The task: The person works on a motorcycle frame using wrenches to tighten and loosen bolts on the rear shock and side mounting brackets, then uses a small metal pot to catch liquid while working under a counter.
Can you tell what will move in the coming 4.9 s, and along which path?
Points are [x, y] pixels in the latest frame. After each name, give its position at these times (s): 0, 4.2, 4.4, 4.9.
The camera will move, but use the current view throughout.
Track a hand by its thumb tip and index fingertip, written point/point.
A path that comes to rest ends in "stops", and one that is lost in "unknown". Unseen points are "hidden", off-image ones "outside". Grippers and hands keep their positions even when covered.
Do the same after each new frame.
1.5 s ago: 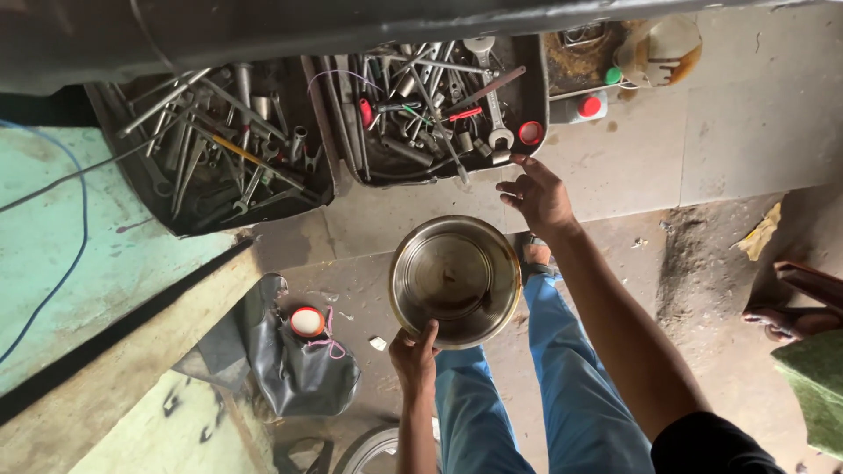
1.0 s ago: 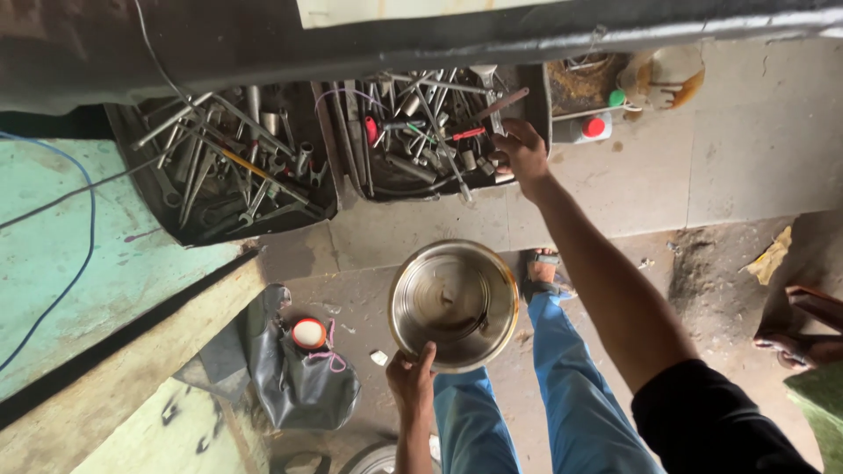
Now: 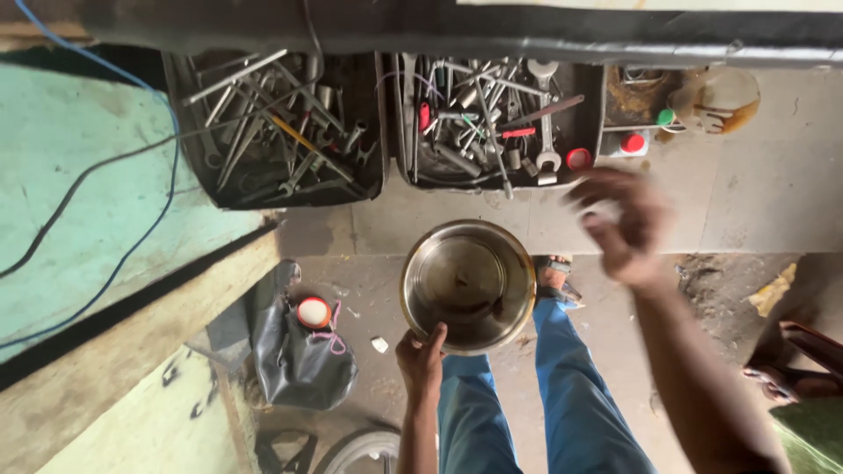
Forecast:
small round steel pot: [468, 287] [513, 276] [507, 275] [499, 273]
left hand: [440, 326]/[437, 330] [491, 311]/[483, 304] [486, 311]/[481, 306] [476, 310]/[473, 307]

